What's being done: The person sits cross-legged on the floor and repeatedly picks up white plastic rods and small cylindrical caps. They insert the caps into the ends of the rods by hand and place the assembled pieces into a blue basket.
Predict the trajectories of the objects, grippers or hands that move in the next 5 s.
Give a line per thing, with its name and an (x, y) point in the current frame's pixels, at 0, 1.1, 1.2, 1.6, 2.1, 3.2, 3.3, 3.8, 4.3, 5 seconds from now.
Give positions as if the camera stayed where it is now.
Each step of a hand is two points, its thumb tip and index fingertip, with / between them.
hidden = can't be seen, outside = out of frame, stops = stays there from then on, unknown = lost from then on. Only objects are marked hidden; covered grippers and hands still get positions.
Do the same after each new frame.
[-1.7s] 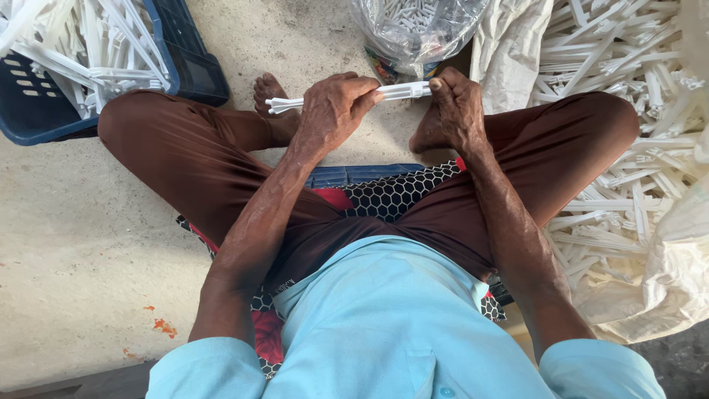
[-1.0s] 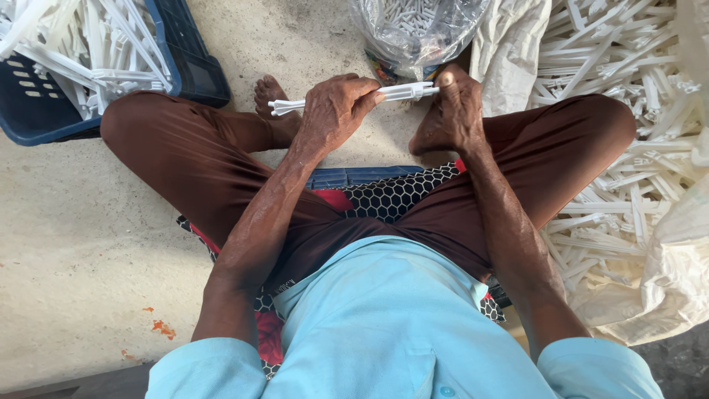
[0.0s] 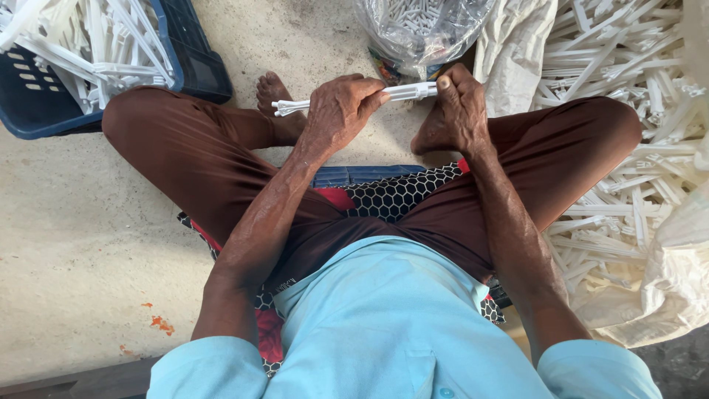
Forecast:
white plastic rod assembly: (354, 99) (352, 98) (353, 98) (352, 98) (350, 96) (349, 93) (334, 77) hidden hidden hidden
left hand: (388, 98)/(383, 90) (387, 97)/(380, 92) (389, 99)/(378, 94) (387, 97)/(378, 92) (388, 98)/(379, 91) (388, 98)/(379, 86) (362, 81)/(354, 73) outside (246, 19)/(242, 3) (266, 31)/(260, 22)
right hand: (441, 77)/(442, 94) (437, 84)/(444, 94) (438, 84)/(444, 96) (437, 84)/(442, 94) (434, 74)/(434, 100) (449, 81)/(440, 105) (470, 80)/(456, 99) (483, 61)/(471, 85) (634, 161)/(619, 165) (523, 179)/(532, 178)

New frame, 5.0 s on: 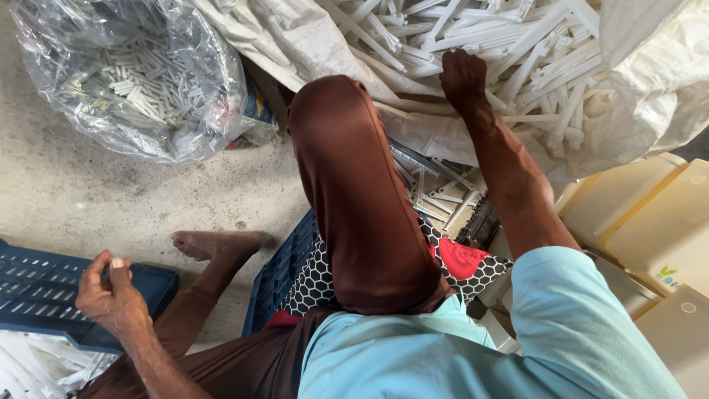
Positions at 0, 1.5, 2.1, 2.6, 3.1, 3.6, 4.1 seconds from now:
white plastic rod assembly: hidden (174, 244) (188, 254) (202, 230) (202, 234) (195, 241) (202, 243)
white plastic rod assembly: hidden (168, 281) (174, 263) (184, 247) (185, 245) (182, 245) (188, 246)
small white cylindrical cap: hidden hidden (246, 197) (228, 177) (218, 172) (209, 185) (220, 186)
left hand: (120, 261)/(113, 257) (113, 275)/(153, 253) (178, 251)/(159, 235) (199, 232)/(194, 214) (196, 232)/(197, 214) (202, 230)/(197, 212) (213, 226)/(208, 214)
right hand: (442, 71)/(447, 64) (183, 269)/(194, 241) (217, 174)/(209, 181) (219, 166)/(213, 166) (212, 158)/(216, 157) (209, 176)/(213, 169) (226, 185)/(215, 180)

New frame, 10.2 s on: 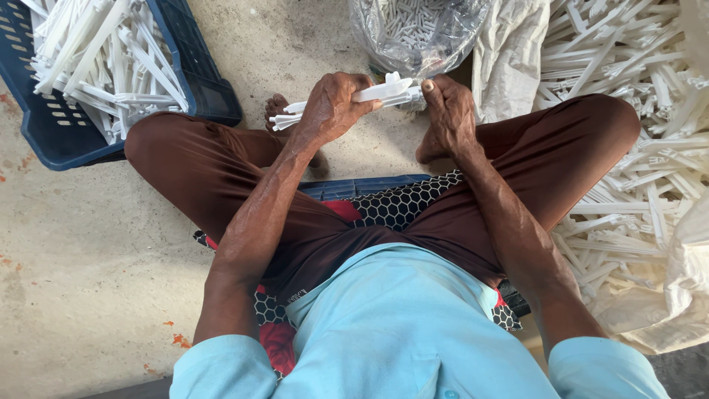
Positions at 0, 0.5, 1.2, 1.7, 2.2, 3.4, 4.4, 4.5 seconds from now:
white plastic rod assembly: (347, 98) (347, 96) (335, 86) (325, 77) (339, 107) (344, 105) stops
small white cylindrical cap: hidden hidden (439, 116) (443, 111) (430, 85) hidden hidden hidden
left hand: (380, 106)/(375, 96) (381, 105)/(374, 96) (129, 8)/(108, 10) (327, 78)/(336, 73) (369, 111)/(368, 89) (376, 116)/(377, 94) stops
right hand: (425, 81)/(426, 99) (427, 78)/(424, 101) (434, 112)/(446, 90) (441, 87)/(433, 83) (432, 87)/(429, 83) (425, 89)/(425, 83) (419, 90)/(420, 89) (417, 91)/(420, 93)

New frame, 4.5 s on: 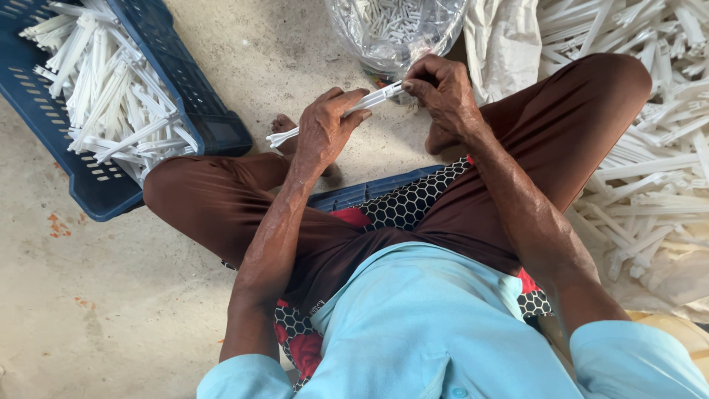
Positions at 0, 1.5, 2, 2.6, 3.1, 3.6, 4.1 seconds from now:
right hand: (405, 83)/(409, 84) (408, 72)/(411, 87) (401, 78)/(408, 102) (405, 75)/(411, 97) (404, 79)/(412, 93) (405, 80)/(415, 93) (404, 80)/(411, 87)

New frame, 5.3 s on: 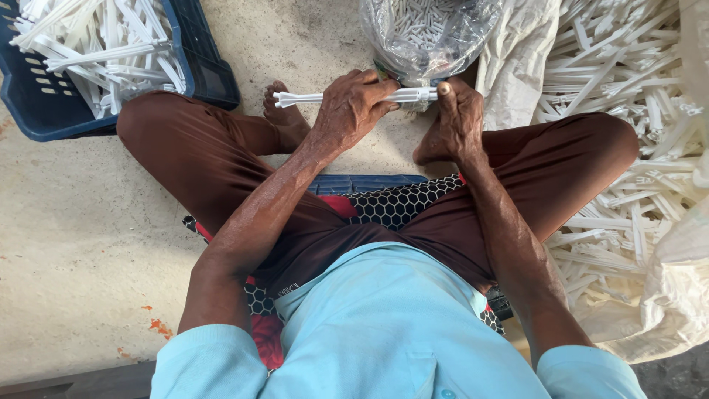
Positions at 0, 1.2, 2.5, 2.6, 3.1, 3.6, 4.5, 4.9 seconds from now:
white plastic rod assembly: (357, 96) (357, 96) (353, 94) (352, 93) (314, 72) hidden hidden hidden
left hand: (395, 110)/(397, 94) (396, 108)/(399, 89) (395, 101)/(395, 76) (395, 100)/(397, 75) (348, 72)/(342, 47) outside (308, 48)/(297, 30) (319, 56)/(312, 34)
right hand: (441, 82)/(438, 104) (443, 88)/(445, 99) (438, 82)/(437, 97) (441, 79)/(437, 102) (456, 84)/(448, 99) (434, 99)/(428, 102) (556, 193)/(562, 178) (561, 193)/(567, 192)

